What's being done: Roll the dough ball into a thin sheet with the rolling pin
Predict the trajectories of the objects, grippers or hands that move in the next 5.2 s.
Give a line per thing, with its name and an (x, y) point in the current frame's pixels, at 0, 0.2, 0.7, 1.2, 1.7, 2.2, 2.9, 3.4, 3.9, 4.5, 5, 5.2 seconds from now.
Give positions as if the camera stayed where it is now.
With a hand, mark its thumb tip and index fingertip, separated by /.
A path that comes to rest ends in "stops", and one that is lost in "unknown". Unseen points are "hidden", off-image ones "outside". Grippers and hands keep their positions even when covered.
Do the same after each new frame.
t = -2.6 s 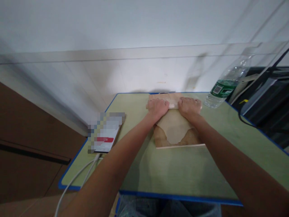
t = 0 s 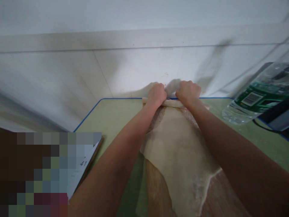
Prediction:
wooden rolling pin: (174, 104) (174, 105) (175, 112) (178, 119) (175, 111) (172, 106) (172, 104) (172, 110) (175, 117) (174, 114) (171, 106) (171, 103)
pale dough sheet: (179, 152) (178, 150) (178, 144) (180, 148) (179, 145) (177, 147) (178, 149) (177, 146) (179, 146) (179, 145) (179, 146) (179, 150)
left hand: (161, 90)/(162, 90) (162, 93)/(161, 93) (165, 105)/(160, 108) (173, 121)/(160, 119) (171, 107)/(160, 108) (164, 95)/(160, 100) (163, 94)/(161, 97) (169, 103)/(166, 106) (175, 124)/(168, 116) (178, 118)/(168, 112) (169, 98)/(162, 102) (165, 94)/(162, 97)
right hand: (180, 89)/(180, 88) (180, 94)/(180, 93) (183, 106)/(181, 109) (186, 118)/(184, 110) (181, 106)/(181, 102) unknown

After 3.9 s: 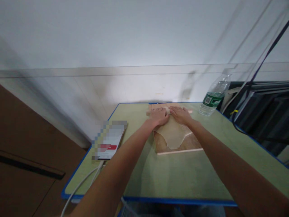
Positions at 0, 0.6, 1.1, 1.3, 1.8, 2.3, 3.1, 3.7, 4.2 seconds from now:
wooden rolling pin: (169, 112) (169, 110) (167, 107) (167, 105) (167, 106) (169, 111) (173, 114) (170, 111) (169, 110)
pale dough sheet: (172, 129) (172, 130) (173, 132) (174, 136) (174, 134) (173, 129) (173, 132) stops
left hand: (168, 114)/(165, 112) (170, 111)/(165, 109) (165, 101)/(161, 105) (163, 99)/(161, 102) (163, 99)/(162, 102) (166, 110)/(162, 112) (167, 108)/(167, 107) (164, 98)/(163, 101) (164, 98)/(162, 101)
right hand: (171, 111)/(168, 108) (170, 109)/(168, 107) (166, 101)/(166, 104) (166, 99)/(166, 101) (168, 101)/(167, 103) (172, 114)/(174, 113) (178, 111)/(176, 110) (173, 100)/(171, 102) (175, 101)/(175, 103)

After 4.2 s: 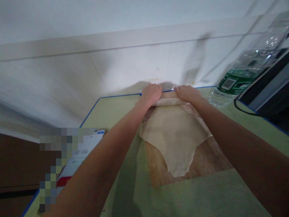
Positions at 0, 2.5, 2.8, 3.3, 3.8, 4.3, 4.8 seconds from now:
wooden rolling pin: (167, 102) (166, 98) (167, 102) (162, 117) (174, 103) (192, 93) (196, 91)
pale dough sheet: (174, 133) (174, 135) (174, 130) (170, 133) (171, 132) (182, 131) (181, 121)
left hand: (159, 86)/(157, 90) (158, 83)/(156, 89) (162, 94)/(156, 101) (142, 121)/(145, 124) (148, 128)/(144, 135) (157, 115)/(165, 120) unknown
right hand: (174, 89)/(174, 92) (171, 86)/(171, 89) (174, 95)/(173, 97) (180, 118)/(178, 113) (192, 114)/(192, 112) (206, 106)/(201, 107) (208, 105)/(203, 106)

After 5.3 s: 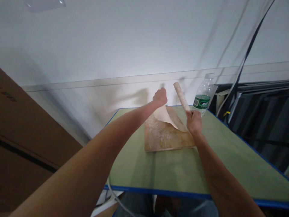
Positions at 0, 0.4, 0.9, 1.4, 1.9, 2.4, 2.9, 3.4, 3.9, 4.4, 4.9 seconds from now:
wooden rolling pin: (183, 101) (188, 97) (196, 100) (190, 101) (187, 100) (184, 102) (180, 105) (180, 105) (177, 108) (162, 125) (160, 127)
pale dough sheet: (167, 116) (167, 92) (169, 115) (162, 130) (161, 130) (162, 130) (164, 131) (163, 131) (163, 131) (161, 132) (161, 134)
left hand: (162, 97)/(163, 94) (171, 72)/(174, 67) (177, 91)/(180, 85) (179, 133)/(176, 124) (188, 141)/(183, 127) (188, 148)/(188, 133) (150, 124)/(150, 125) (147, 123)/(147, 121) (140, 123)/(139, 124) (147, 125)/(149, 124) (157, 124)/(155, 122)
right hand: (188, 111)/(187, 113) (192, 110)/(190, 112) (191, 109)/(192, 113) (187, 112)/(190, 114) (184, 114)/(188, 114) (183, 114)/(187, 115) (181, 117)/(186, 117) (181, 117)/(186, 117) (179, 118)/(183, 118) (165, 129)/(170, 126) (161, 124)/(166, 117)

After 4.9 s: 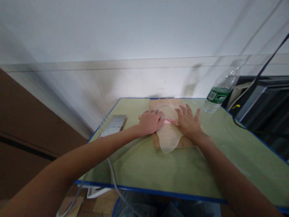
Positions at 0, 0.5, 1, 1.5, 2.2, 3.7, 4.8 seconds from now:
wooden rolling pin: (168, 121) (168, 117) (169, 114) (169, 111) (170, 110) (168, 107) (169, 104)
pale dough sheet: (169, 128) (170, 128) (172, 130) (173, 130) (171, 127) (173, 133) (175, 137)
left hand: (166, 118)/(162, 115) (166, 110)/(162, 113) (165, 104)/(162, 108) (164, 96)/(161, 103) (160, 100)/(157, 105) (160, 95)/(156, 102) (154, 93)/(155, 94)
right hand: (170, 118)/(175, 110) (171, 110)/(172, 105) (171, 103)/(171, 101) (171, 96)/(173, 96) (176, 105)/(177, 110) (172, 100)/(171, 102) (173, 93)/(176, 96)

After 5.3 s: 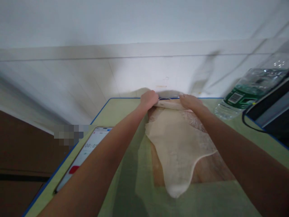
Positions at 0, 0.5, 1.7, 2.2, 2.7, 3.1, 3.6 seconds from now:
wooden rolling pin: (171, 105) (170, 115) (170, 110) (170, 106) (171, 108) (173, 121) (175, 130)
left hand: (154, 95)/(153, 97) (161, 110)/(151, 113) (161, 100)/(156, 99) (160, 92)/(153, 99) unknown

